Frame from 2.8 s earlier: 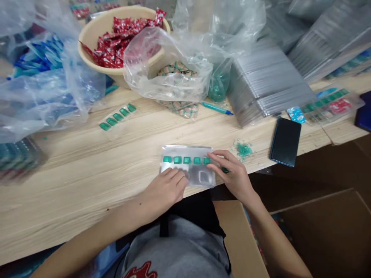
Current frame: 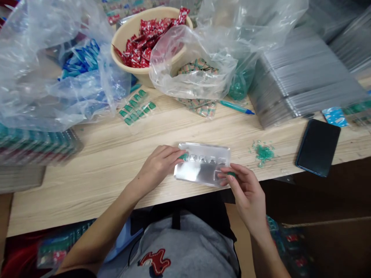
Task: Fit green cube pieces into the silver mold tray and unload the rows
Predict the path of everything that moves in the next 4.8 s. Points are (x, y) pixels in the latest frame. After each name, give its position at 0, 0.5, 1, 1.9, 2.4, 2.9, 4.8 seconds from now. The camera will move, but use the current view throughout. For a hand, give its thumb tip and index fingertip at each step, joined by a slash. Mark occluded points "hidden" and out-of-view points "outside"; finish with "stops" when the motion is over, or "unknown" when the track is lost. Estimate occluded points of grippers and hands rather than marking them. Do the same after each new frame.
green cube piece: (231, 175) (218, 176) (209, 185) (194, 184) (197, 193) (193, 160) (193, 160)
left hand: (184, 161)/(187, 153) (189, 172)/(198, 163) (202, 187)/(207, 184) (187, 182)/(192, 183) (192, 199)/(198, 193) (193, 163)/(200, 156) outside/(241, 3)
right hand: (229, 175)/(230, 167) (217, 183)/(218, 162) (210, 187)/(213, 179) (215, 190)/(213, 184) (200, 191)/(195, 189) (225, 176)/(222, 169) (249, 171)/(250, 161)

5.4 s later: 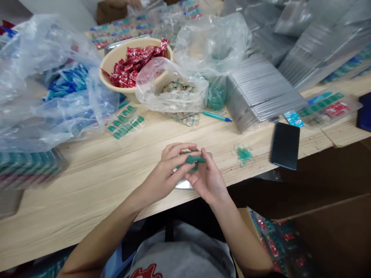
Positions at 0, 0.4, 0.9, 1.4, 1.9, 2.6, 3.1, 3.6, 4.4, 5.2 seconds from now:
handful of green cube pieces: (194, 161) (190, 163) (199, 167) (221, 172) (216, 172) (204, 183) (211, 183) (225, 182) (224, 181) (217, 173)
green cube piece: hidden hidden (171, 166) (184, 165) (188, 165) stops
green cube piece: hidden hidden hidden hidden hidden hidden (193, 180) (197, 165) (196, 165) hidden
left hand: (191, 163)/(202, 158) (181, 164)/(185, 160) (172, 169)/(177, 162) (182, 168)/(188, 161) (191, 168)/(195, 160) (190, 174)/(196, 176) (184, 178)/(188, 181) (194, 164)/(194, 166) (197, 164)/(197, 167) (208, 179)/(211, 171)
right hand: (199, 145)/(194, 150) (189, 156)/(187, 158) (185, 167)/(183, 158) (212, 167)/(209, 163) (204, 168)/(204, 163) (193, 185)/(188, 160) (197, 177)/(192, 175) (215, 175)/(211, 173) (214, 174)/(209, 173) (214, 175)/(210, 162)

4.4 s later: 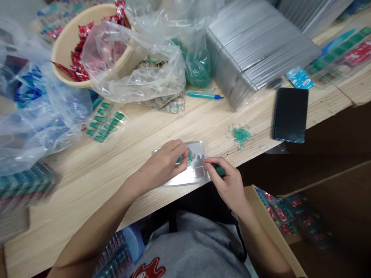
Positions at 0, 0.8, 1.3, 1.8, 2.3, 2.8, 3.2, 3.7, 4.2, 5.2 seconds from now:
clear blister strip of green cubes: hidden hidden hidden (181, 160) (177, 161) (175, 156) (170, 157) (98, 119) stops
handful of green cube pieces: (219, 171) (207, 165) (207, 174) (214, 158) (208, 159) (230, 158) (217, 165) (206, 164) (182, 168) (195, 173)
left hand: (186, 156)/(187, 159) (198, 173)/(199, 164) (186, 168)/(183, 174) (189, 164)/(190, 165) (181, 182)/(182, 186) (174, 178)/(175, 184) (169, 185)/(175, 182) (104, 127)/(104, 121) (177, 175)/(177, 159) (147, 174)/(149, 171)
right hand: (207, 164)/(202, 163) (202, 168)/(197, 153) (193, 178)/(192, 166) (202, 162)/(201, 158) (205, 159)/(191, 154) (218, 157)/(214, 149) (205, 164)/(201, 155) (203, 161)/(199, 145) (183, 165)/(174, 149) (182, 169)/(178, 172)

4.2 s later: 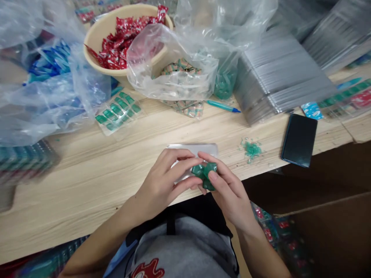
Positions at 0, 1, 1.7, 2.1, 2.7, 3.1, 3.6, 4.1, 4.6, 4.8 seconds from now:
handful of green cube pieces: (206, 174) (217, 180) (223, 171) (204, 176) (214, 176) (220, 176) (201, 176) (190, 153) (192, 160) (194, 161)
green cube piece: hidden (179, 175) (173, 159) stops
left hand: (200, 179)/(203, 164) (169, 174)/(175, 171) (169, 162)/(177, 158) (180, 174)/(190, 162) (172, 164)/(176, 157) (185, 161)/(186, 155) (200, 185)/(208, 172) (188, 157)/(191, 154) (190, 163)/(195, 159) (193, 165)/(197, 161)
right hand: (209, 170)/(200, 154) (204, 174)/(200, 176) (216, 173)/(213, 156) (199, 179)/(201, 148) (215, 172)/(211, 157) (214, 179)/(214, 157) (206, 182)/(211, 154) (219, 172)/(214, 164) (226, 173)/(222, 165) (230, 171)/(226, 162)

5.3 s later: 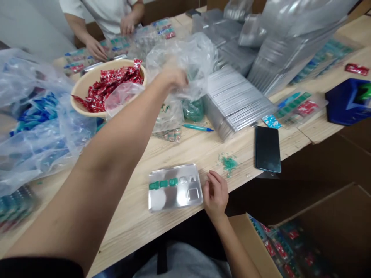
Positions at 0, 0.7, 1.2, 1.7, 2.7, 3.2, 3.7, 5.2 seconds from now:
handful of green cube pieces: hidden (172, 66) (183, 184) (193, 197) (202, 201) (219, 184) (195, 212) (224, 185)
green cube piece: hidden hidden hidden (171, 189) (165, 203) (167, 198) (170, 202) (180, 179)
right hand: (208, 182)/(205, 173) (214, 182)/(211, 173) (192, 173)/(176, 171) (177, 197)/(174, 183) (193, 187)/(187, 189) (208, 176)/(203, 172) (180, 203)/(170, 205) (211, 181)/(213, 177)

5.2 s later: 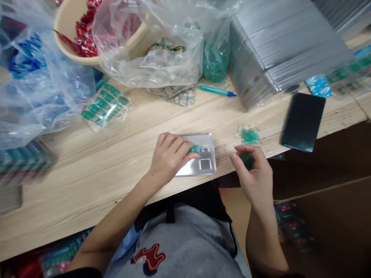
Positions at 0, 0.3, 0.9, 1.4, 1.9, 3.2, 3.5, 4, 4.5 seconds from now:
black smartphone: (303, 122) (303, 122) (303, 122) (299, 125) (324, 153) (158, 200) (159, 194) (159, 201) (164, 194)
handful of green cube pieces: (247, 160) (230, 141) (220, 153) (210, 164) (210, 164) hidden hidden hidden hidden
green cube piece: (195, 149) (198, 149) (200, 154) (201, 158) (201, 158) hidden hidden hidden hidden
left hand: (200, 152)/(198, 146) (203, 153)/(201, 147) (156, 134)/(178, 128) (264, 211)/(263, 202) (282, 138)/(319, 152) (69, 221)/(186, 203) (73, 213)/(177, 198) (74, 223)/(175, 214) (85, 208)/(188, 199)
right hand: (231, 154)/(234, 150) (226, 146)/(223, 132) (170, 160)/(176, 129) (320, 143)/(313, 142) (342, 185)/(320, 183) outside (218, 249)/outside (186, 261)/(200, 260) outside

